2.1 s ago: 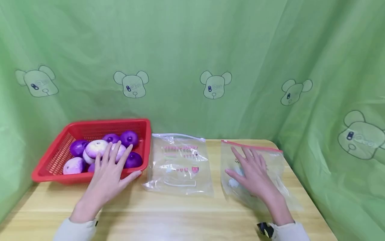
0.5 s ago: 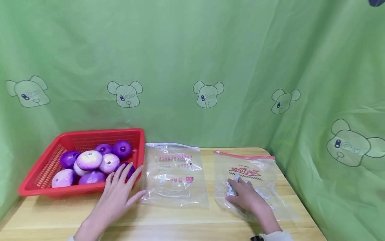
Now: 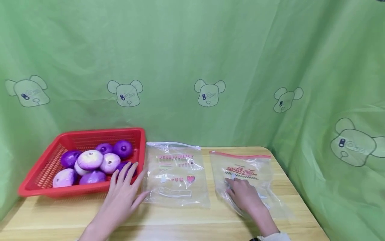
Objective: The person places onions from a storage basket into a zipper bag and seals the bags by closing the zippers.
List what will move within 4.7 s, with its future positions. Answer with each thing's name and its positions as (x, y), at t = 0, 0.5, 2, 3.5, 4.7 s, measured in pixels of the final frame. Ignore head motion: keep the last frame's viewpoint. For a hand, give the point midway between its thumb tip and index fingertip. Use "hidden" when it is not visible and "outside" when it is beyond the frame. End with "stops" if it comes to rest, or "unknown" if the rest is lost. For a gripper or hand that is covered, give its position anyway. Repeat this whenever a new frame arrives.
clear bag with red zipper: (244, 182) (225, 176) (180, 182) (184, 166) (200, 201)
left hand: (158, 178) (169, 173) (177, 161) (167, 148) (197, 187)
right hand: (234, 183) (222, 175) (191, 174) (197, 161) (196, 172)

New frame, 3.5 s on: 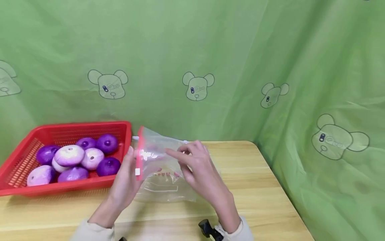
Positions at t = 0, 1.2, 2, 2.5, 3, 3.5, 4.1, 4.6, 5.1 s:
clear bag with red zipper: (171, 163) (187, 198) (185, 178) (172, 163) (178, 162) (179, 158) (184, 170) (184, 174) (186, 174)
left hand: (154, 145) (185, 183) (178, 168) (164, 165) (170, 163) (163, 169) (168, 168) (166, 171) (166, 172)
right hand: (184, 157) (183, 168) (176, 166) (191, 158) (195, 156) (205, 147) (209, 160) (196, 167) (202, 161)

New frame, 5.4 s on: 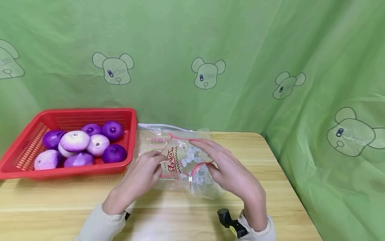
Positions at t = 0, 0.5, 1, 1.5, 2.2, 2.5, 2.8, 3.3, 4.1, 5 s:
dark purple onion: (114, 154) (114, 154) (114, 154) (114, 154) (117, 155) (117, 155) (115, 153) (116, 150) (116, 139) (138, 139)
left hand: (174, 161) (152, 138) (129, 135) (128, 145) (127, 150) (127, 149) (127, 148) (129, 144) (131, 135) (151, 137)

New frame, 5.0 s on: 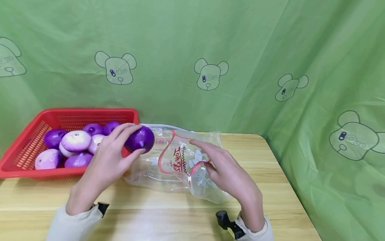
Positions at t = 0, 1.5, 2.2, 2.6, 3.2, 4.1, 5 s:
dark purple onion: (140, 140) (165, 158) (204, 178) stops
left hand: (153, 137) (180, 156) (182, 158) (180, 160) (165, 146) (127, 132) (93, 137)

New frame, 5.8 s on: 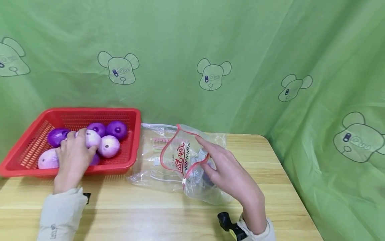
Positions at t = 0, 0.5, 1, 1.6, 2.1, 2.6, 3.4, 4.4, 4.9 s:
large pale purple onion: (87, 140) (94, 131) (106, 127) (121, 129) (138, 137) (153, 144) (164, 152) (168, 160) (168, 160)
left hand: (103, 136) (111, 127) (124, 125) (137, 129) (154, 139) (166, 148) (178, 155) (180, 161) (181, 161)

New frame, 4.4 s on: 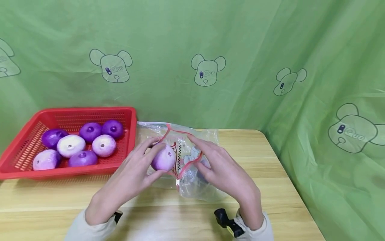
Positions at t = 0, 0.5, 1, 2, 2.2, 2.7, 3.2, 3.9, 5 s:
large pale purple onion: (163, 157) (163, 158) (191, 170) stops
small pale purple onion: (104, 145) (104, 145) (104, 145) (104, 145) (104, 145) (105, 144) (111, 146) (114, 152) (117, 137)
left hand: (176, 158) (177, 159) (176, 158) (139, 137) (131, 134) (118, 141) (120, 142) (123, 146) (129, 134)

